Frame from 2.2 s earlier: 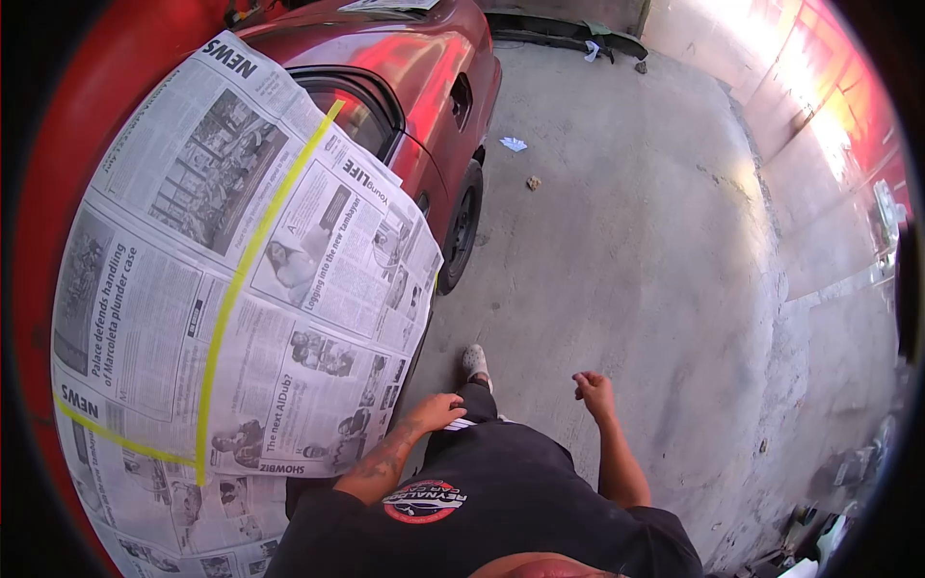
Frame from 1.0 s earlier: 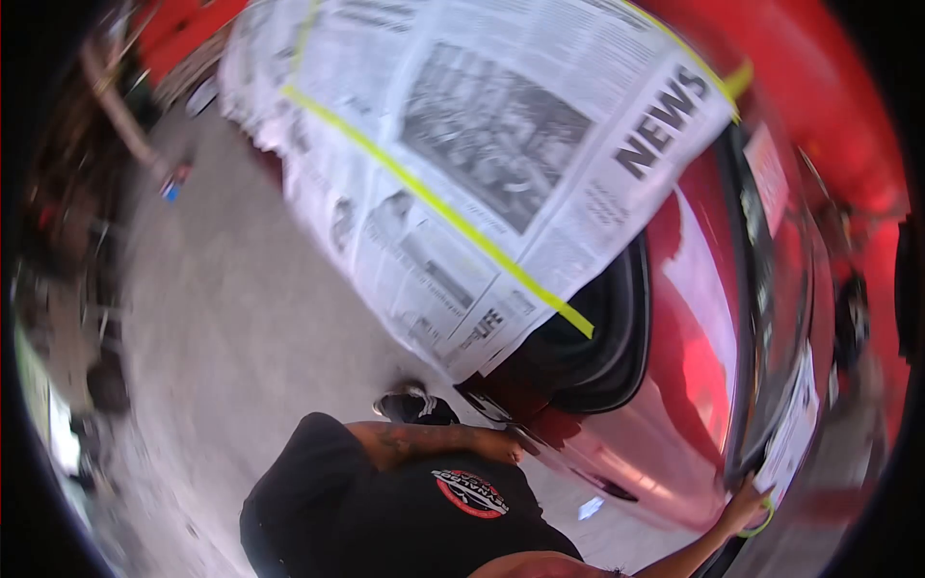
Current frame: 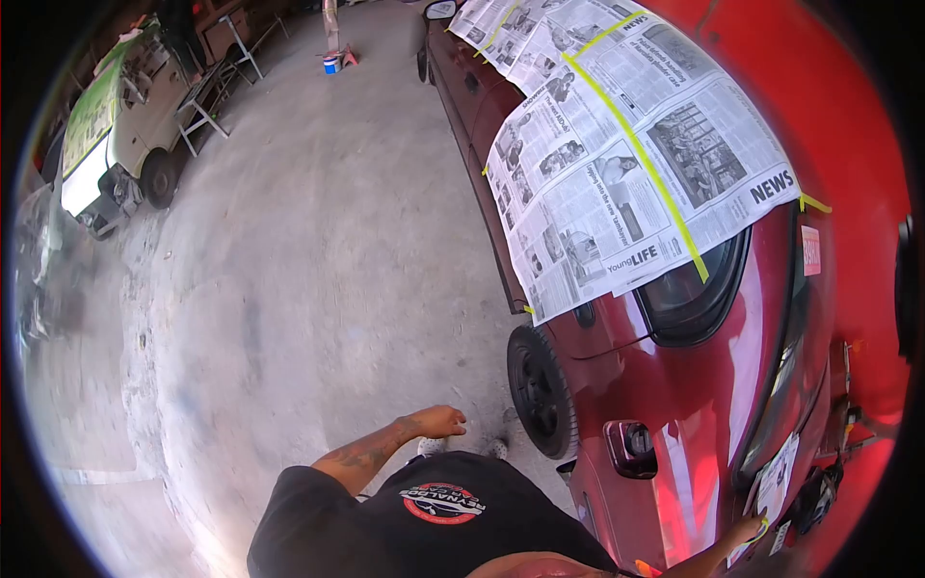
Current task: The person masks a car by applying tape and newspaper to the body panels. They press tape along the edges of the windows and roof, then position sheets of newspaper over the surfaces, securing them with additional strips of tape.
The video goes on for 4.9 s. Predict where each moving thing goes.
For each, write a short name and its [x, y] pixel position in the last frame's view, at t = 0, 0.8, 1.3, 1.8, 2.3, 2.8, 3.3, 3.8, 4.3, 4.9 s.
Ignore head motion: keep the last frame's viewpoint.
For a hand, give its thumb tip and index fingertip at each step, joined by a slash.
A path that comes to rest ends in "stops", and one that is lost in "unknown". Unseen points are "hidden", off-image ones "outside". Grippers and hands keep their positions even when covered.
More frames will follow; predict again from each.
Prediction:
newspaper sheet with Business front page: [776, 480] [778, 488] [809, 505] [781, 523] [705, 536] [706, 517] [692, 507] [671, 515] [657, 489] [711, 492]
yellow-green masking tape roll: [760, 525] [745, 527] [774, 547] [742, 575] [692, 535] [718, 532] [751, 522] [761, 525] [743, 517] [793, 550]
left hand: [462, 433]/[462, 421] [543, 480]/[545, 466] [569, 490]/[571, 476] [639, 522]/[652, 509] [648, 551]/[685, 515] [674, 527]/[700, 496] [689, 528]/[687, 514] [655, 537]/[658, 527] [615, 443]/[611, 438] [672, 445]/[685, 421]
right hand: [757, 509]/[763, 508] [748, 522]/[755, 523] [773, 534]/[775, 535] [740, 558]/[742, 557] [663, 540]/[674, 529] [699, 544]/[717, 520] [732, 526]/[749, 508] [722, 516]/[741, 510] [712, 518]/[723, 508] [776, 534]/[773, 539]

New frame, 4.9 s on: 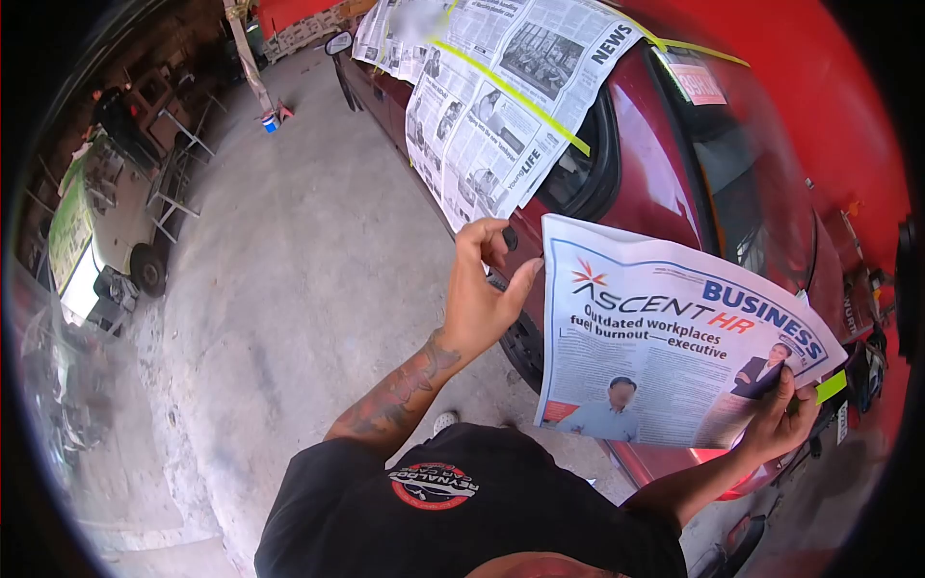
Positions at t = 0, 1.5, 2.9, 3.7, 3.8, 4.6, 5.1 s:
newspaper sheet with Business front page: [668, 344] [562, 316] [532, 366] [404, 372] [402, 379] [392, 387] [403, 385]
yellow-green masking tape roll: [827, 387] [586, 372] [752, 363] [554, 342] [553, 341] [520, 360] [546, 354]
left hand: [533, 271]/[508, 229] [581, 393]/[580, 375] [367, 264]/[399, 251] [545, 355]/[531, 333] [544, 362]/[530, 340] [517, 360]/[504, 347] [537, 375]/[527, 355]
right hand: [787, 371]/[788, 381] [552, 397]/[571, 366] [723, 352]/[765, 333] [546, 375]/[545, 361] [545, 372]/[544, 358] [521, 398]/[517, 384] [536, 375]/[537, 354]

